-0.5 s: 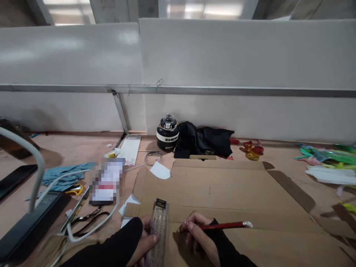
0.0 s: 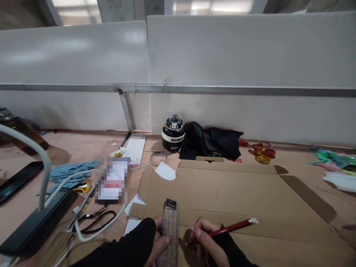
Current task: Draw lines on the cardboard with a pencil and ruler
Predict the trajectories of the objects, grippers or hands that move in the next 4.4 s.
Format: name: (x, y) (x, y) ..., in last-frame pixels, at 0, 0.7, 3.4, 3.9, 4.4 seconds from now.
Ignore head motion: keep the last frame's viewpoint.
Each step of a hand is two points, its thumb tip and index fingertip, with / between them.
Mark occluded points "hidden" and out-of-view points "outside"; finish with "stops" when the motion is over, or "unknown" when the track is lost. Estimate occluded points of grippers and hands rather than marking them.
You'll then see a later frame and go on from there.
clear ruler with black end: (170, 234) (162, 233) hidden hidden (161, 231)
red pencil: (222, 231) (225, 232) (203, 216) (203, 211) (204, 207)
left hand: (174, 234)/(169, 230) (166, 231)/(164, 230) unknown
right hand: (193, 222)/(193, 242) (191, 223)/(192, 242) (179, 204)/(174, 202) unknown

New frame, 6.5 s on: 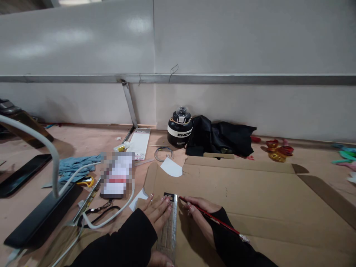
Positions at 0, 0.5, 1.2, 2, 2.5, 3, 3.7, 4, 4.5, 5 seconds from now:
red pencil: (214, 218) (218, 214) (215, 214) (214, 215) (213, 215) (214, 216) (215, 228) (218, 237) (217, 244) (220, 244)
right hand: (189, 207)/(182, 198) (193, 200)/(187, 199) (191, 202)/(184, 201) (190, 202)/(183, 199) (189, 202)/(182, 199) (189, 202)/(182, 199) (190, 213)/(181, 209) (190, 218)/(182, 218) (188, 226)/(182, 227) (190, 228)/(182, 229)

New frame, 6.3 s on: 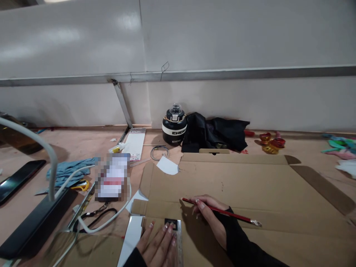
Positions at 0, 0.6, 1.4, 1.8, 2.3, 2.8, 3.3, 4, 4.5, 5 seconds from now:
clear ruler with black end: (174, 254) (170, 229) (170, 229) (173, 241) (191, 255) (195, 245) (190, 225) (187, 225) stops
red pencil: (221, 211) (216, 212) (214, 211) (214, 210) (216, 201) (219, 200) (217, 200) (217, 200) (216, 200) (206, 182)
left hand: (167, 254)/(176, 240) (166, 221)/(173, 208) (164, 216)/(172, 206) (166, 235)/(176, 223) (190, 258)/(194, 244) (194, 245)/(196, 232) (197, 246)/(196, 230) (188, 248)/(193, 232) stops
right hand: (197, 199)/(190, 202) (194, 200)/(188, 200) (193, 200)/(187, 200) (193, 201)/(186, 199) (195, 195)/(190, 196) (197, 194)/(192, 194) (196, 193)/(191, 195) (195, 194)/(191, 195) (194, 194)/(190, 195) (190, 183)/(190, 191)

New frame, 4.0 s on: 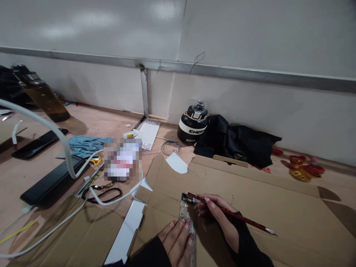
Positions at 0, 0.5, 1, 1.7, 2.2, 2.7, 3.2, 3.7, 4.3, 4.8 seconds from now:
red pencil: (230, 213) (229, 213) (221, 191) (210, 184) (211, 186) (213, 186) (205, 184) (192, 186) (189, 187) (188, 187)
right hand: (206, 200)/(199, 199) (205, 200)/(198, 199) (202, 187)/(199, 194) (197, 180)/(195, 190) (196, 181)/(196, 193) (200, 179)/(198, 191) (190, 181)/(193, 192) (179, 187)/(185, 197) (176, 188)/(182, 199) (176, 188)/(178, 196)

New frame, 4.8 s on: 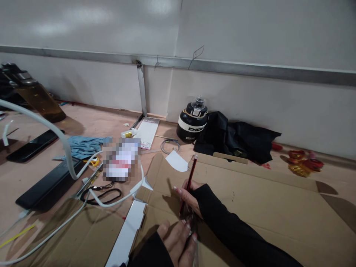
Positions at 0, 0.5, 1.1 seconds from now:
red pencil: (189, 185) (190, 180) (191, 174)
right hand: (176, 187)/(179, 195) (178, 180)/(178, 184) (181, 173)/(182, 180)

